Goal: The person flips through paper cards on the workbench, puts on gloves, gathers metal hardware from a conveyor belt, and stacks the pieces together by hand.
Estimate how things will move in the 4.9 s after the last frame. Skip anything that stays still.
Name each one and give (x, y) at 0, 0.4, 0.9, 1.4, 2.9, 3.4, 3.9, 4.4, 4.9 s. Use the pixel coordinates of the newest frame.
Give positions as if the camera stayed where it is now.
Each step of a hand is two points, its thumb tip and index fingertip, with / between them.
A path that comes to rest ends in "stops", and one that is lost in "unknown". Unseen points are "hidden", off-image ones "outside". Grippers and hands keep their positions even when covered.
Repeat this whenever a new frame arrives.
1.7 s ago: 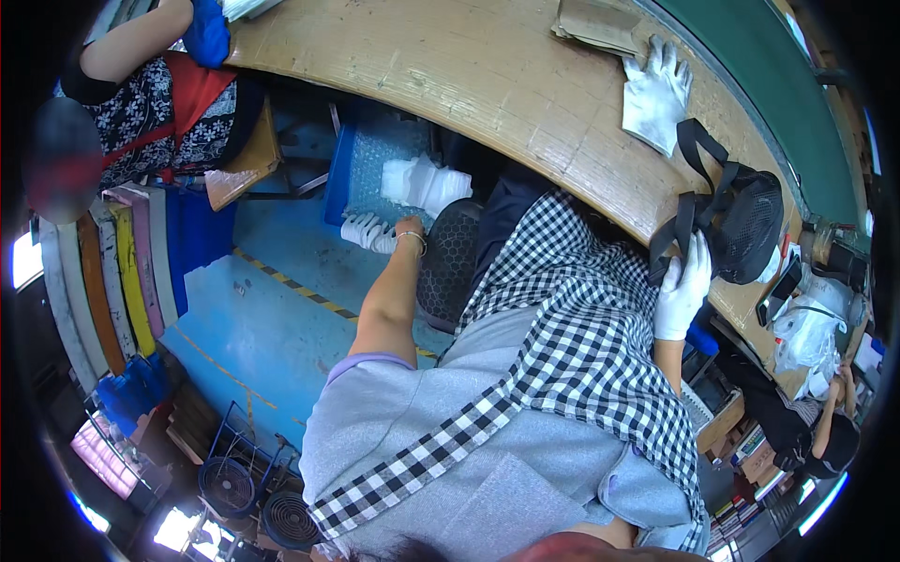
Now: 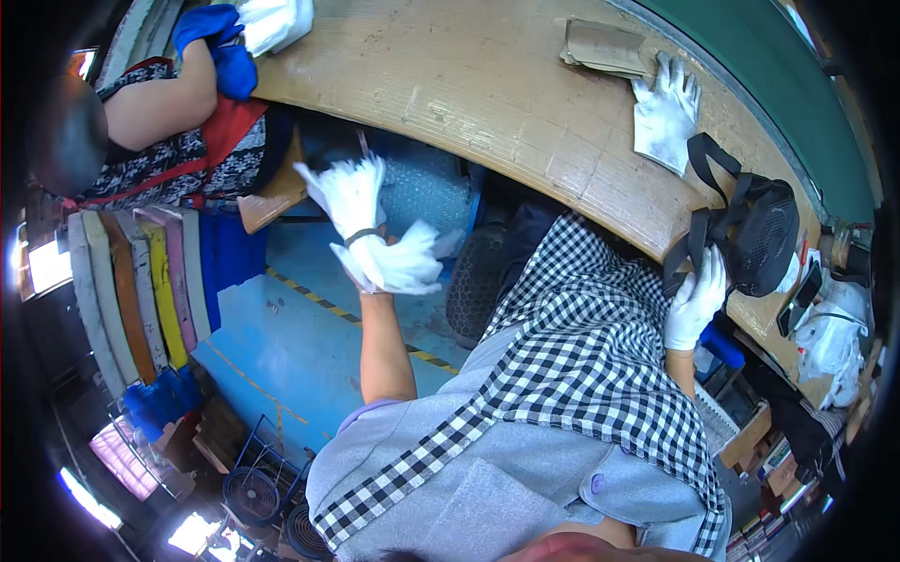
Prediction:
banded bundle of white plastic bags: (368, 233) (435, 176) (590, 168) (519, 146) (467, 59) (412, 55) (431, 56) stops
stack of folded brown paper cards: (605, 49) (605, 49) (605, 49) (605, 49) (623, 42) (782, 421) (741, 327) (592, 193) (506, 93)
left hand: (346, 245)/(363, 225) (404, 223)/(433, 172) (551, 127)/(574, 126) (506, 126)/(512, 116) (406, 88)/(371, 78) (345, 87)/(323, 79) (679, 143)/(685, 130) (588, 190)/(600, 156) (508, 96)/(499, 72)
right hand: (697, 270)/(710, 248) (680, 268)/(697, 244) (663, 216)/(641, 195) (571, 208)/(541, 185) (625, 56)/(627, 48) (771, 425)/(778, 425) (728, 351)/(753, 341) (688, 250)/(718, 205) (761, 266)/(768, 254)

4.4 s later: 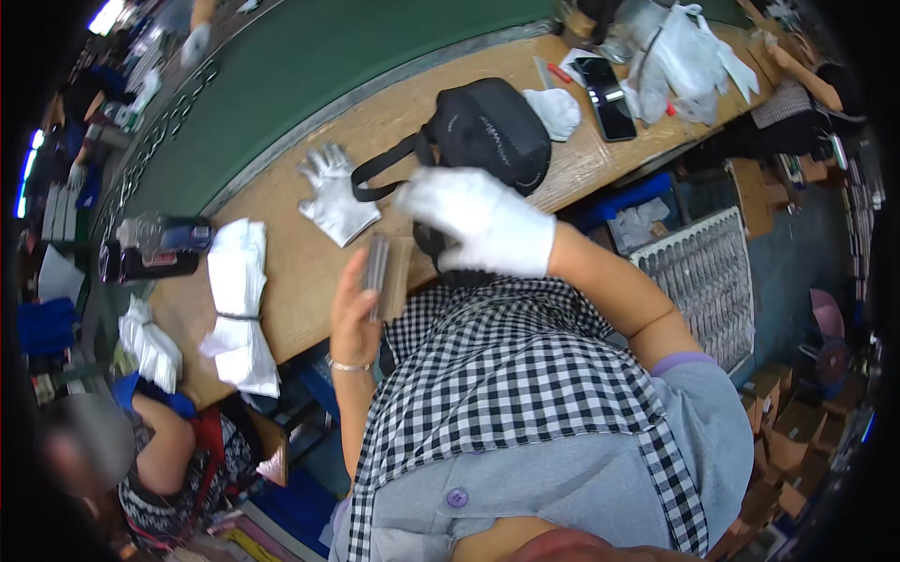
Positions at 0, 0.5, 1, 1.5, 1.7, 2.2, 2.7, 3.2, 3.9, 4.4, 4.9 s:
black smartphone: (606, 98) (606, 98) (603, 83) (617, 79) (642, 89) (599, 80) (608, 93) stops
small white cloth: (554, 112) (554, 112) (554, 112) (580, 103) stops
stack of folded brown paper cards: (385, 277) (303, 270) (297, 252) (303, 266) (303, 266) (303, 266) (311, 261) (318, 257) (308, 266) stops
left hand: (368, 289)/(365, 251) (299, 276)/(284, 265) (309, 236)/(288, 216) (572, 141)/(578, 123) (579, 143)/(579, 125) (440, 148)/(438, 127) (325, 251)/(304, 242) (322, 273)/(288, 258) (318, 269)/(290, 249) (466, 205)/(423, 142) (473, 195)/(463, 167)
right hand: (455, 238)/(421, 194) (568, 133)/(560, 119) (597, 105)/(631, 90) (604, 104)/(637, 94) (627, 98)/(649, 99) (595, 102)/(623, 86) (486, 195)/(471, 161) (414, 307)/(382, 286) (451, 180)/(444, 148) (566, 188)/(582, 156) (544, 193)/(550, 165)

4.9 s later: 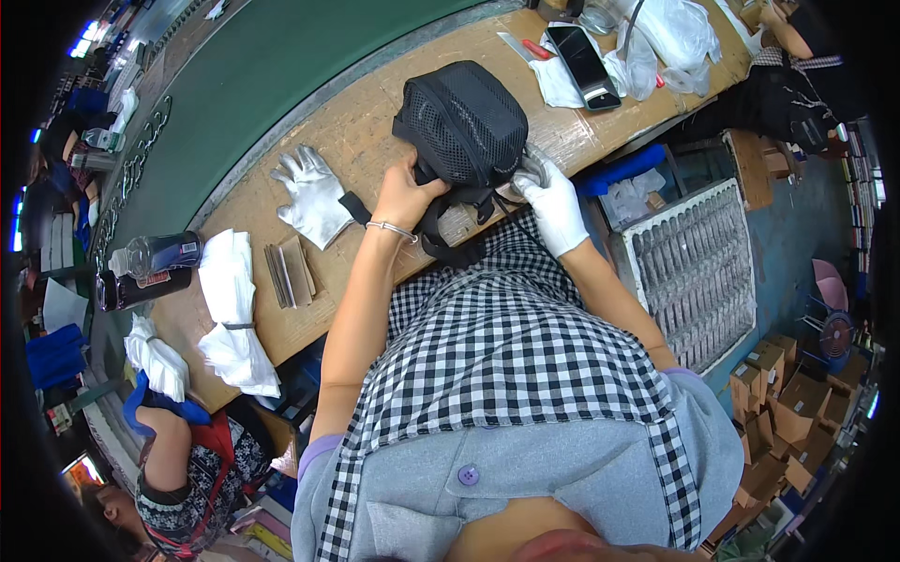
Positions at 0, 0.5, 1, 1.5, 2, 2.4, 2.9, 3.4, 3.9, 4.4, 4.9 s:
black pouch with straps: (464, 125) (463, 124) (516, 87) (547, 69) (560, 70) (563, 65) (558, 62) (503, 59) (534, 68) (520, 76) (524, 85)
left hand: (447, 185)/(436, 156) (436, 139)/(442, 140) (529, 85)/(519, 81) (570, 70)/(566, 68) (519, 84)/(517, 78) (523, 90)/(523, 63) (506, 96)/(503, 56) (503, 73)/(511, 61) (541, 94)/(547, 79) (356, 247)/(353, 232) (306, 277)/(273, 268)
right hand: (520, 177)/(527, 146) (518, 133)/(535, 114) (564, 110)/(544, 101) (565, 128)/(555, 116) (566, 113)/(554, 108) (591, 93)/(571, 92) (618, 79)/(603, 70) (523, 104)/(520, 65) (567, 118)/(547, 80) (548, 147)/(547, 105) (411, 259)/(388, 234)

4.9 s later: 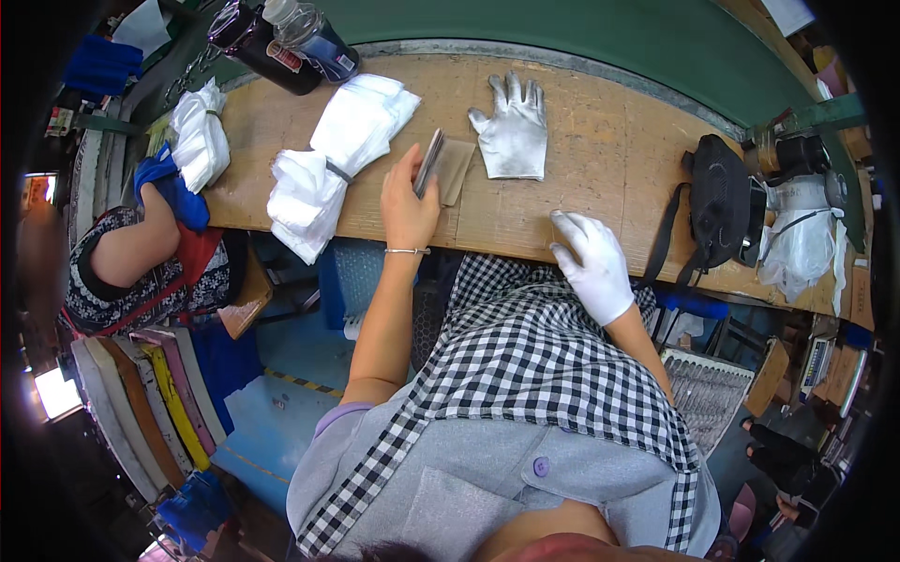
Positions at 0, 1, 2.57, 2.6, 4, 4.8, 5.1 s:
stack of folded brown paper cards: (444, 169) (567, 194) (573, 200) (573, 200) (581, 192) (571, 202) (569, 203)
left hand: (441, 180)/(419, 146) (550, 204)/(547, 172) (562, 222)/(564, 174) stops
right hand: (561, 247)/(563, 214) (592, 210)/(600, 187) (597, 206)/(598, 200) (597, 206)/(598, 200) (657, 158)/(675, 144) (596, 201)/(616, 186) (598, 199)/(616, 181)

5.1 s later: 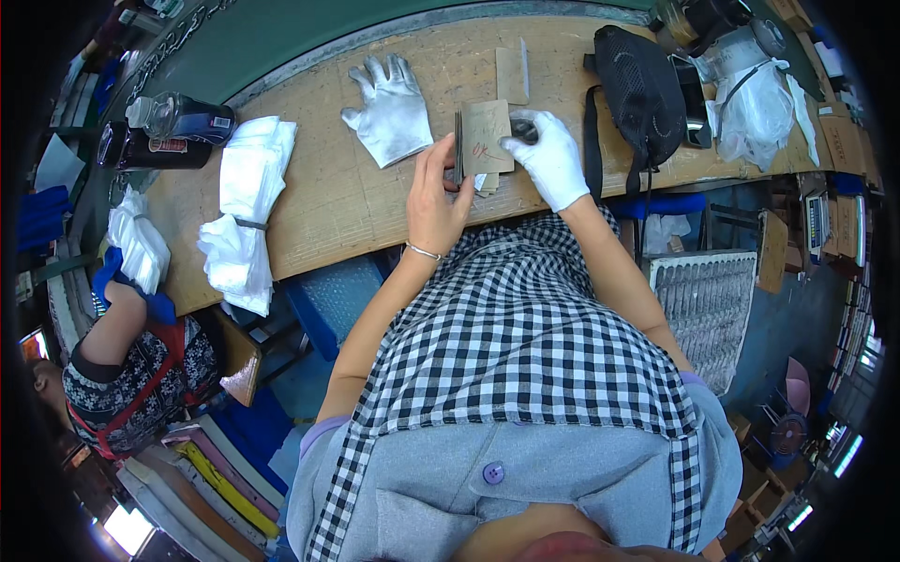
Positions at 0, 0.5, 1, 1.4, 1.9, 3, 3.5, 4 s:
folded brown paper card with red mark: (487, 136) (491, 114) (503, 78) (511, 76) stops
left hand: (473, 179)/(453, 135) (472, 181)/(455, 137) (472, 181)/(456, 136) (473, 181)/(455, 135) (472, 179)/(451, 132) (434, 154)/(430, 143) (453, 158)/(450, 159) (427, 148)/(426, 150)
right hand: (508, 143)/(520, 116) (513, 118)/(522, 113) (525, 78)/(538, 78) (534, 62)/(556, 63) (502, 156)/(522, 153) (498, 153)/(503, 126) (507, 146)/(510, 120) (503, 143)/(508, 120)

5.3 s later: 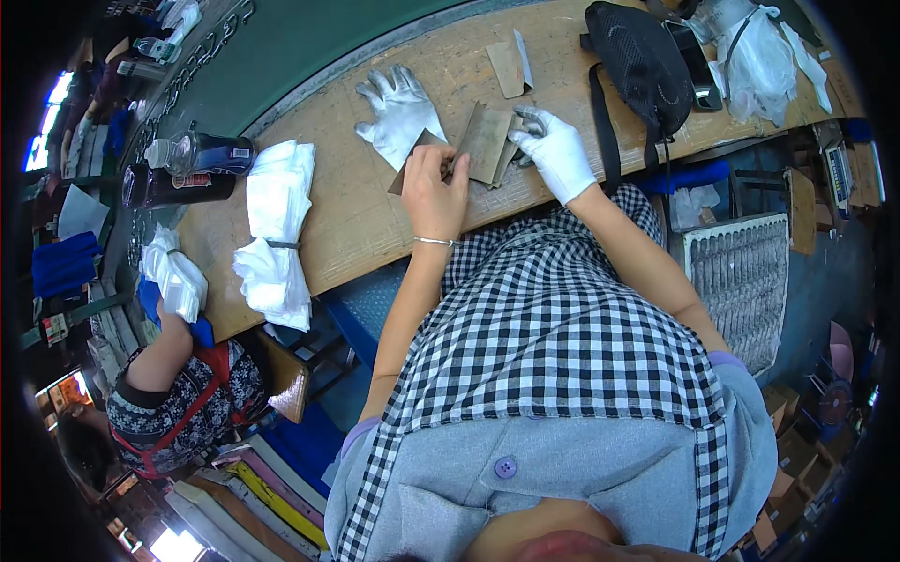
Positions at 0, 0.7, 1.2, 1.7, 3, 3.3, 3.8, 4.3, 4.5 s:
left hand: (465, 158)/(455, 156) (394, 152)/(401, 153) (408, 178)/(391, 160) (465, 158)/(456, 153) (452, 165)/(446, 163) (450, 163)/(445, 163) (453, 160)/(448, 160) (376, 167)/(376, 168) (388, 181)/(386, 182)

